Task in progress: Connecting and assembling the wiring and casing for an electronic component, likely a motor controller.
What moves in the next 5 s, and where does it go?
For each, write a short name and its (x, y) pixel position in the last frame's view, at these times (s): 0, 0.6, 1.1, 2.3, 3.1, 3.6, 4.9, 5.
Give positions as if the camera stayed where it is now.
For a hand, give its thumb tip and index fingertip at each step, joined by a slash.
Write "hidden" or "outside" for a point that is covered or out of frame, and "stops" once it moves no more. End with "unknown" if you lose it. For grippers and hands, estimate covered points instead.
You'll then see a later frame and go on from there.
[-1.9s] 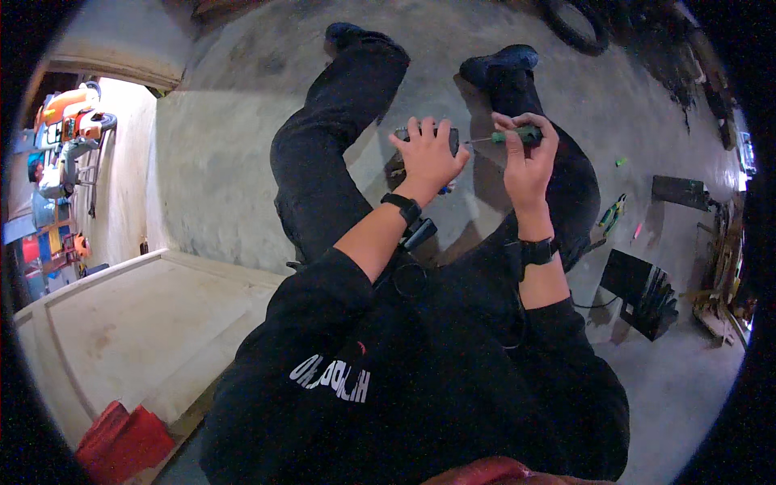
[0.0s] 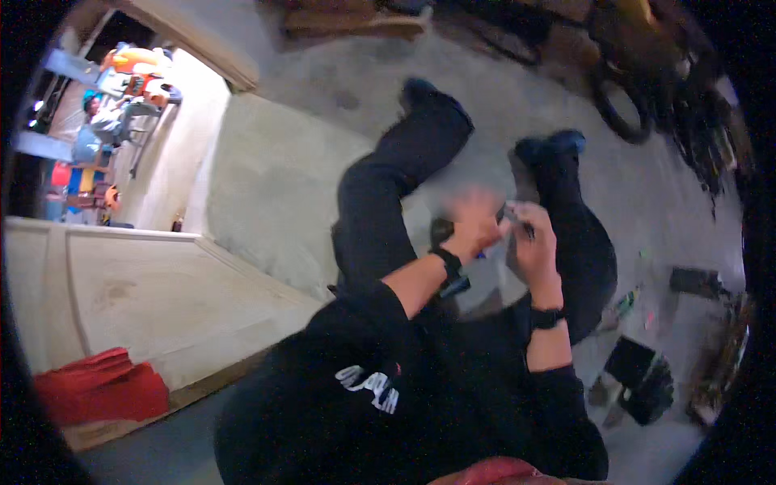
gray finned metal motor controller: (477, 223) (479, 207) stops
green-handled screwdriver: (521, 224) (519, 226) (533, 215) (545, 213) (526, 216) (506, 222) hidden hidden
right hand: (517, 220)/(521, 215) (513, 226)/(512, 219) (526, 215)/(533, 204) (544, 207)/(556, 193) (522, 216)/(529, 201) (504, 230)/(496, 217) (505, 219)/(505, 194) (509, 221)/(509, 196)

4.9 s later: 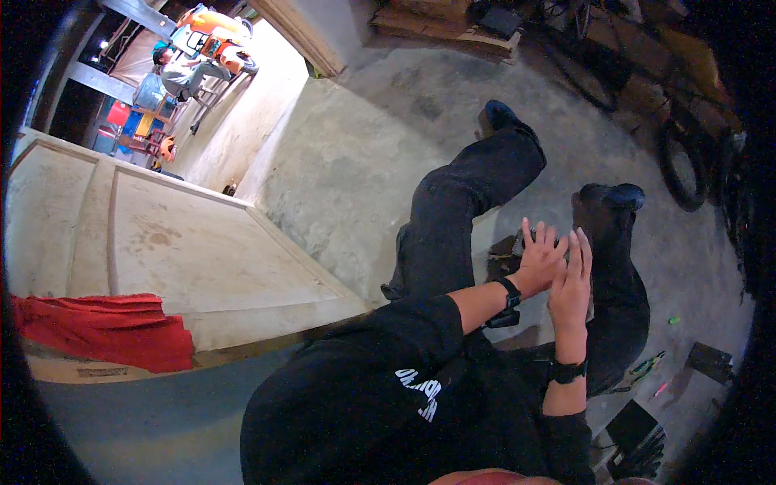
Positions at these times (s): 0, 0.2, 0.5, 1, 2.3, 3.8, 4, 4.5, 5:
right hand: (563, 258)/(569, 235) (567, 262)/(572, 238) (576, 255)/(590, 232) (586, 259)/(601, 243) (578, 262)/(590, 247) (579, 257)/(590, 240) (578, 257)/(592, 238) (571, 260)/(579, 243) (581, 256)/(595, 242)

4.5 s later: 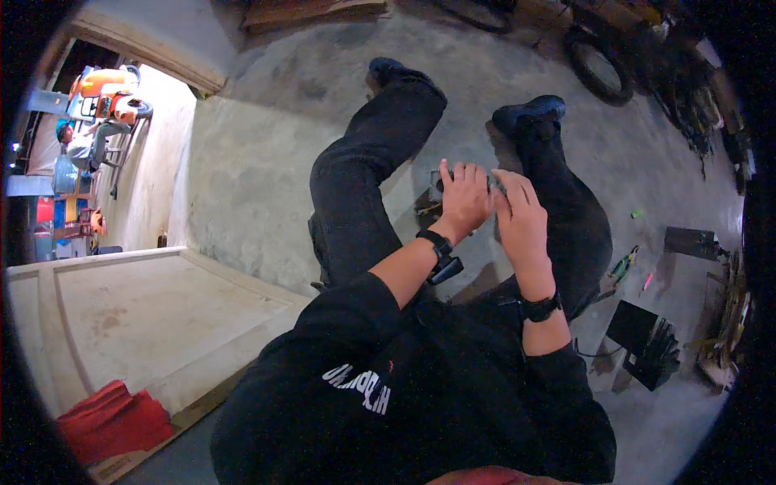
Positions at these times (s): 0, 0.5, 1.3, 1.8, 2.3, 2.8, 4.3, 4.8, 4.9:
green-handled screwdriver: (497, 189) (506, 190) (513, 190) (512, 191) (509, 194) (502, 191) (503, 191) (513, 188) (515, 190)
right hand: (494, 194)/(496, 173) (504, 186)/(515, 166) (512, 184)/(523, 160) (509, 187)/(515, 173) (503, 190)/(509, 175) (503, 192)/(506, 177) (500, 192)/(507, 182) (512, 178)/(525, 180) (515, 180)/(527, 181)

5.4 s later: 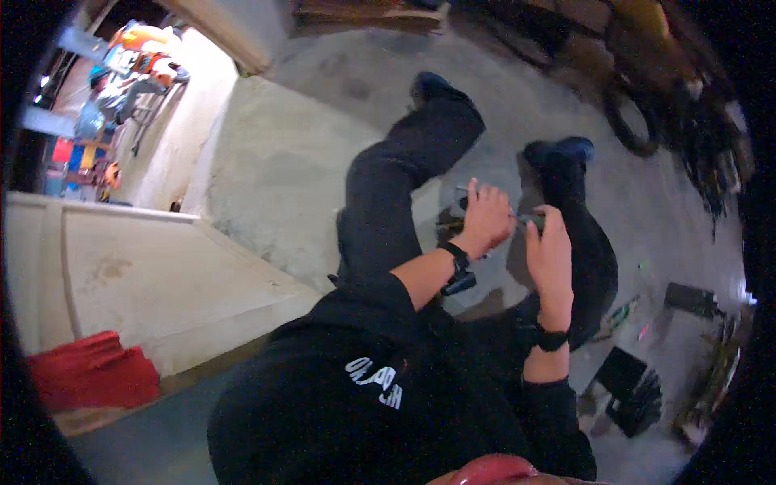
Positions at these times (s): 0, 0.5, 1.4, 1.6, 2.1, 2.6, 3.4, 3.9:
gray finned metal motor controller: (483, 207) (480, 206) (479, 200) (482, 204) (482, 205) (478, 202) (473, 196) (478, 192)
left hand: (509, 212)/(500, 199) (508, 212)/(500, 196) (509, 215)/(503, 190) (512, 218)/(506, 194) (512, 219)/(506, 196) (490, 227)/(502, 189) (457, 216)/(474, 181) (482, 213)/(487, 172)
right hand: (530, 223)/(540, 209) (523, 218)/(538, 219) (528, 221)/(541, 217) (526, 217)/(541, 223) (537, 208)/(552, 221) (542, 200)/(541, 206) (493, 222)/(493, 216) (528, 183)/(529, 185)

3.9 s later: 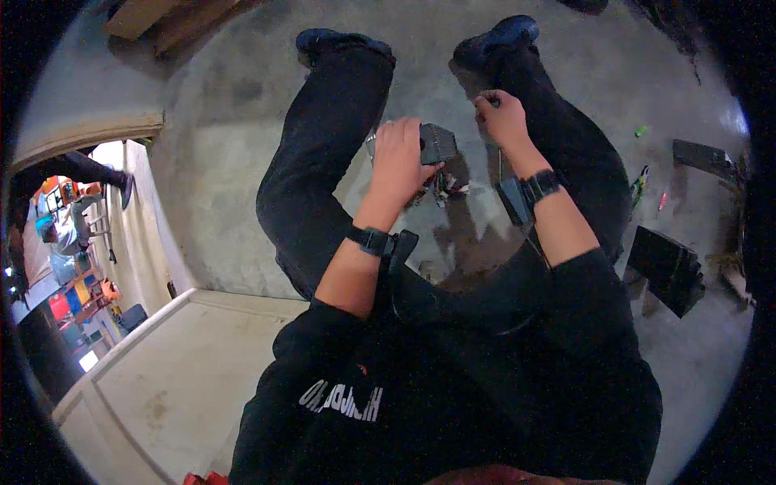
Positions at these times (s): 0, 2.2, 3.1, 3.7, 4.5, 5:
gray finned metal motor controller: (420, 145) (431, 161) (432, 161) (431, 163) (426, 155) (424, 155)
green-handled screwdriver: (498, 143) (492, 172) (479, 175) hidden hidden hidden
left hand: (436, 165)/(420, 119) (469, 169)/(448, 135) (462, 166)/(448, 133) (458, 165)/(447, 136) (450, 157)/(440, 130) (450, 157)/(439, 127)
right hand: (477, 101)/(480, 100) (476, 172)/(480, 165) (468, 174)/(477, 174) (466, 175)/(474, 174) stops

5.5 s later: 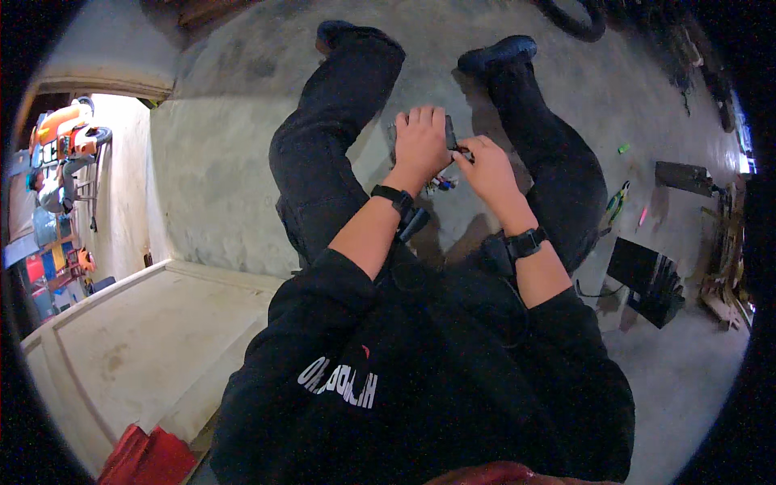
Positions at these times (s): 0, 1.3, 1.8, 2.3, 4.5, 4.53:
green-handled screwdriver: (467, 154) (488, 140) (485, 140) (482, 139) (472, 137) (471, 137)
left hand: (453, 144)/(440, 112) (462, 143)/(443, 109) (463, 143)/(444, 110) (463, 143)/(444, 109) (469, 149)/(451, 116) (468, 149)/(451, 116)
right hand: (460, 156)/(463, 144) (491, 145)/(498, 125) (491, 146)/(494, 125) (486, 147)/(490, 125) (478, 146)/(472, 116) (476, 147)/(470, 116)

